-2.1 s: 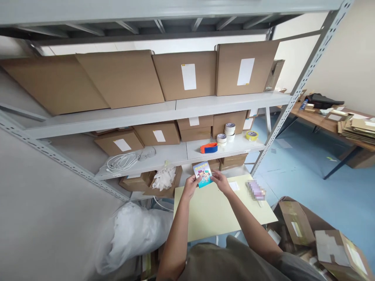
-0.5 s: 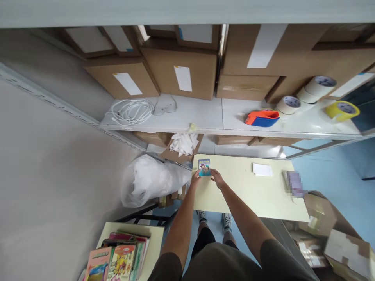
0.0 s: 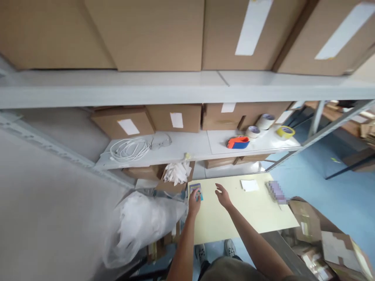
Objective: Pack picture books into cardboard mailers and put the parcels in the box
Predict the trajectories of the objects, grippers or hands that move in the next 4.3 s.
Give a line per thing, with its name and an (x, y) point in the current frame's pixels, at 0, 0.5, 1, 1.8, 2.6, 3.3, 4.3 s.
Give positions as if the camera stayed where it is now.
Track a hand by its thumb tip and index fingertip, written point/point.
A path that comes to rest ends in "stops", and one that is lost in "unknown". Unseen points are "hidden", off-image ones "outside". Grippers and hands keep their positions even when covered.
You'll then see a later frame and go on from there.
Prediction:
orange and blue tape dispenser: (238, 143) (238, 143) (235, 144) (243, 196) (274, 210) stops
left hand: (200, 196)/(200, 188) (231, 174)/(232, 165) (227, 181)/(226, 170) (221, 203)/(221, 195) (247, 215)/(245, 205) outside/(190, 278) (131, 240)/(126, 237)
right hand: (216, 191)/(214, 185) (248, 167)/(245, 156) (241, 149)/(237, 147) (252, 203)/(248, 201) (271, 208)/(267, 200) (222, 233)/(213, 224) (144, 238)/(139, 230)

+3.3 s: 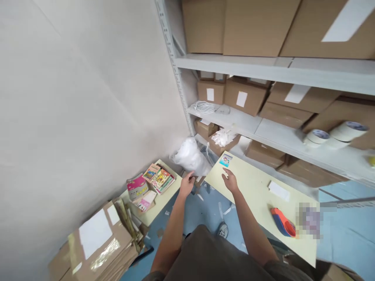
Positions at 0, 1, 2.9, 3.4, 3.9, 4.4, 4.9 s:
orange and blue tape dispenser: (284, 222) (284, 222) (284, 222) (284, 222) (284, 222) (284, 222) (282, 214)
white foam wrapping sheet: hidden (183, 147) (195, 140) (239, 170) (234, 176) (233, 175) (227, 180)
left hand: (193, 177)/(195, 171) (179, 152)/(178, 150) (188, 143)/(187, 134) (209, 164)/(211, 164) (217, 160)/(215, 156) (235, 184)/(238, 180) (231, 191)/(235, 185)
right hand: (222, 174)/(221, 168) (184, 155)/(184, 150) (199, 137)/(201, 138) (255, 175)/(258, 174) (270, 195)/(271, 198) (263, 196)/(260, 196) (277, 215)/(280, 214)

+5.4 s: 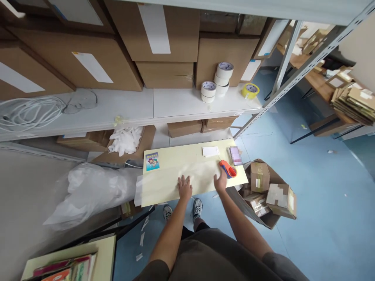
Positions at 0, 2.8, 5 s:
small blue picture book: (152, 162) (156, 190) (175, 178)
orange and blue tape dispenser: (228, 169) (221, 173) (221, 173)
white foam wrapping sheet: (179, 180) (180, 182) (187, 175)
left hand: (191, 187)/(189, 177) (154, 190)/(157, 189) (166, 175)/(177, 177)
right hand: (215, 175)/(218, 168) (152, 186)/(153, 188) (182, 171)/(176, 175)

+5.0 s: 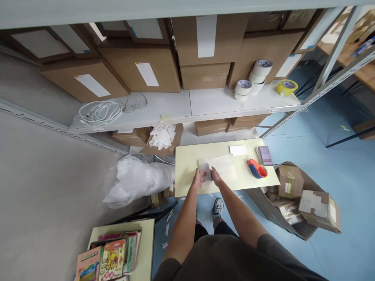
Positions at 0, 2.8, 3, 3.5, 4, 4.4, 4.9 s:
white foam wrapping sheet: (214, 170) (184, 164) (187, 164) stops
right hand: (212, 166)/(205, 169) (187, 159)/(186, 158) (185, 159)/(186, 157) (172, 186)/(170, 178) outside outside outside

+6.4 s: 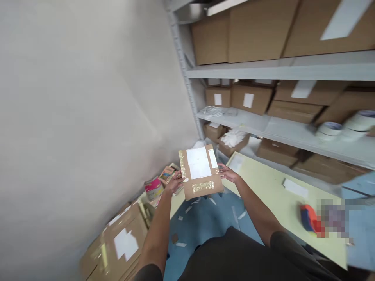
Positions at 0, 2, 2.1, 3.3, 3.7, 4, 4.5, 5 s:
orange and blue tape dispenser: (311, 219) (311, 219) (311, 219) (311, 219) (311, 219) (311, 219) (311, 219) (309, 206)
cardboard mailer box with white label: (200, 171) (269, 175) (263, 174) (261, 172) (260, 175) (260, 176) (261, 175) (267, 184)
left hand: (186, 178)/(184, 171) (259, 159)/(259, 157) (256, 161)/(254, 158) (254, 165)/(254, 162) (252, 168)/(253, 165) (253, 169)/(254, 166) (256, 166)/(250, 162) (262, 172)/(255, 166)
right hand: (219, 174)/(216, 166) (279, 182)/(282, 179) (276, 179)/(283, 174) (272, 178)/(279, 181) (268, 180)/(271, 183) (267, 177)/(270, 181) (268, 183)/(278, 180) (314, 203)/(325, 196)

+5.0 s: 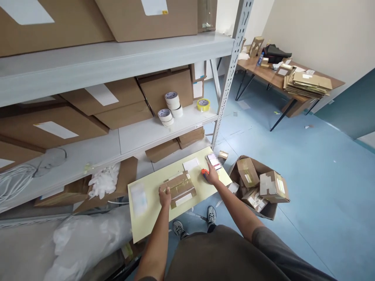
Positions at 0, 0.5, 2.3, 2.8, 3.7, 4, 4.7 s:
orange and blue tape dispenser: (206, 174) (208, 178) hidden (180, 189) (186, 186) stops
cardboard mailer box with white label: (179, 190) (179, 193) (171, 203) (171, 203) (175, 198) (176, 197) (179, 195)
left hand: (167, 187)/(159, 187) (166, 190)/(158, 189) (155, 188)/(158, 190) (157, 193)/(161, 194) (161, 198)/(164, 198) (162, 198)/(161, 197) (167, 193)/(166, 192)
right hand: (205, 173)/(205, 162) (206, 185)/(206, 180) unknown

